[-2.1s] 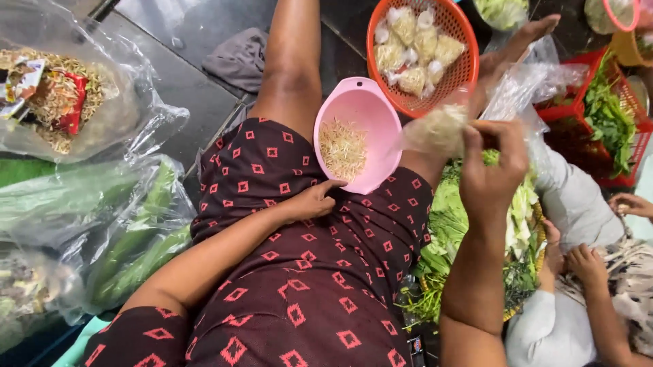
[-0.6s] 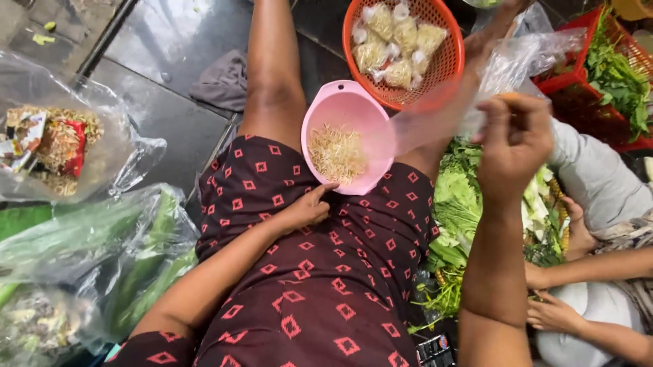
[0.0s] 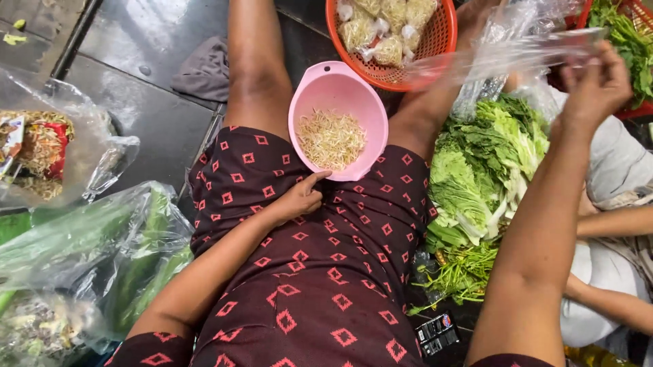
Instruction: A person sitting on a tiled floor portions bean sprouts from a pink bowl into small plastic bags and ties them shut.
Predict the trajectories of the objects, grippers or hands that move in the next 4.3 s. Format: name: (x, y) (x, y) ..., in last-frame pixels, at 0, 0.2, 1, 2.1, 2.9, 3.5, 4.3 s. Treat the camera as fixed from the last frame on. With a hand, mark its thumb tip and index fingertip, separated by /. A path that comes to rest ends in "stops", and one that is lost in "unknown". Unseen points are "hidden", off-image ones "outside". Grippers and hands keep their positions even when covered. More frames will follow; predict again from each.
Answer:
small clear plastic sprout bag: (505, 57) (575, 39) hidden hidden hidden hidden hidden
small clear plastic sprout bag: (409, 43) (409, 43) (409, 43) (401, 80) (323, 205) (331, 212) (339, 225)
left hand: (319, 198)/(332, 174) (318, 198)/(333, 175) (318, 197)/(334, 176) (317, 197)/(334, 173) (313, 204)/(330, 190) (320, 212)/(330, 210) (324, 211)/(324, 218)
right hand: (594, 58)/(601, 41) (652, 77)/(650, 65) (409, 80)/(407, 60) (429, 62)/(442, 46) (334, 205)/(333, 190) (341, 210)/(338, 183) (346, 244)/(341, 237)

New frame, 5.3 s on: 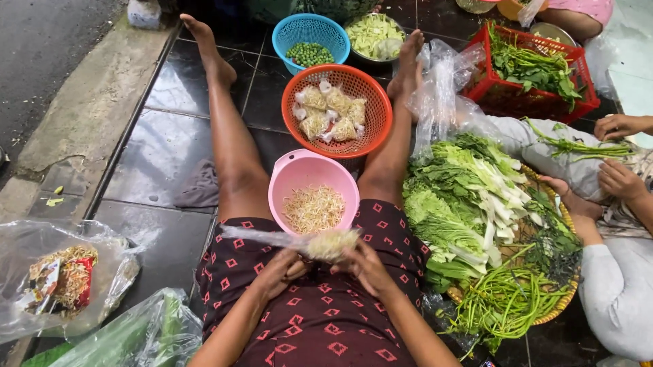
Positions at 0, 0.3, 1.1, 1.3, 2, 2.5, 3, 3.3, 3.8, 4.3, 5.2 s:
small clear plastic sprout bag: (316, 244) (352, 214) (325, 219) (322, 210) (326, 208) (329, 195) (335, 183) (340, 183) (444, 95) (396, 109) (396, 109)
left hand: (300, 253)/(307, 250) (304, 261)/(314, 235) (309, 265)/(310, 238) (311, 267)/(313, 240) (311, 268)/(312, 243) (310, 267)/(308, 241) (310, 266)/(309, 240) (312, 268)/(311, 241) (308, 269)/(318, 245) (308, 267)/(316, 244) (308, 265)/(314, 240)
right hand: (343, 250)/(342, 231) (380, 218)/(377, 211) (352, 211)/(353, 207) (342, 204)/(346, 202) (339, 189)/(340, 186) (349, 165)/(355, 163) (351, 168)/(354, 164) (355, 178)/(361, 173) (505, 101)/(501, 95) (381, 177)/(384, 164) (327, 146)/(327, 147)

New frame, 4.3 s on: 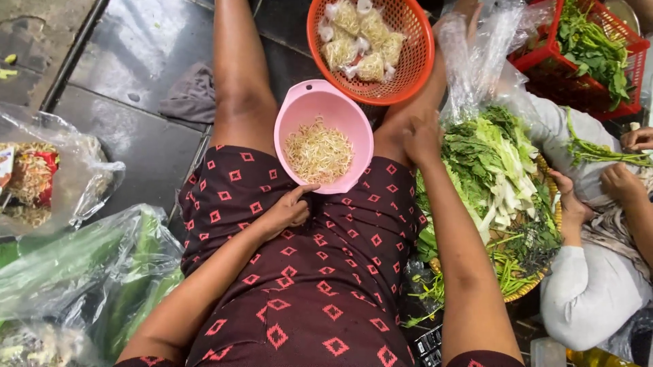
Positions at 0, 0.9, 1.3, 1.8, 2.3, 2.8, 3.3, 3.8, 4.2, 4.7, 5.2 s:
small clear plastic sprout bag: (455, 63) (455, 63) (455, 63) (455, 63) (455, 63) (430, 85) (375, 128) (372, 119) (382, 105) (423, 112) (448, 65)
small clear plastic sprout bag: (370, 67) (375, 58) (376, 66) (328, 205) (319, 193) (322, 194) stops
right hand: (403, 132)/(409, 118) (354, 77)/(352, 78) (384, 64)/(397, 49) (337, 201)/(337, 189) (441, 112)/(445, 107) (408, 133)/(409, 114) (418, 119)/(423, 100) (422, 103)/(425, 88) (417, 106)/(418, 103) (469, 111)/(473, 104) (470, 102)/(490, 96)

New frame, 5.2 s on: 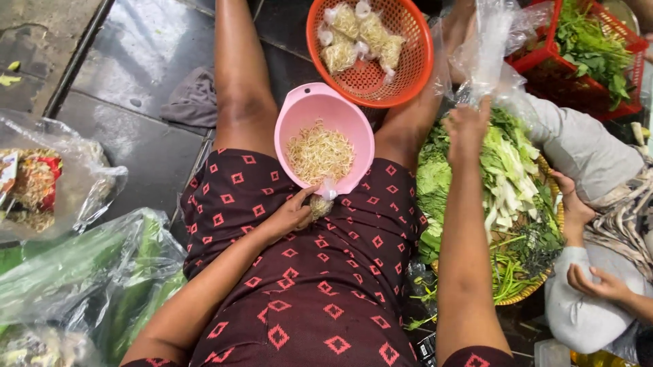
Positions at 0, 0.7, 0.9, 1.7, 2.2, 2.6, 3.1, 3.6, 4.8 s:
small clear plastic sprout bag: (445, 66) (435, 41) stops
small clear plastic sprout bag: (321, 203) (319, 200) (314, 205) (323, 209) (326, 211) (323, 206) (328, 206) (331, 211) (365, 199)
left hand: (309, 210)/(319, 184) (309, 208)/(318, 182) (312, 209)/(321, 187) (322, 220)/(318, 221) (316, 221)/(323, 225) (310, 217)/(321, 215) (309, 214)/(317, 221) (316, 216)/(311, 224) (306, 195)/(305, 195)
right hand: (467, 104)/(487, 96) (332, 193)/(327, 186) (314, 205)/(312, 200) (335, 224)/(337, 204) (352, 214)/(348, 201) (332, 224)/(329, 213) (355, 211)/(358, 199) (351, 200)/(332, 189) (393, 199)/(392, 182)

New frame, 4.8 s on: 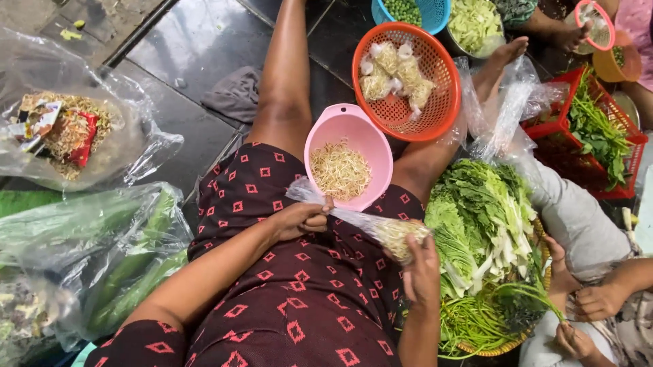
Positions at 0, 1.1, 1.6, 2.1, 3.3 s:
small clear plastic sprout bag: (383, 229) (396, 164) (395, 163) stops
left hand: (327, 209)/(327, 209) (329, 216)/(339, 195) (329, 215)/(339, 193) (330, 210)/(342, 193) (330, 210)/(347, 200)
right hand: (410, 236)/(410, 220) (431, 151)/(429, 136) (421, 144)/(424, 137) (426, 144)/(434, 117) (440, 176)/(434, 157)

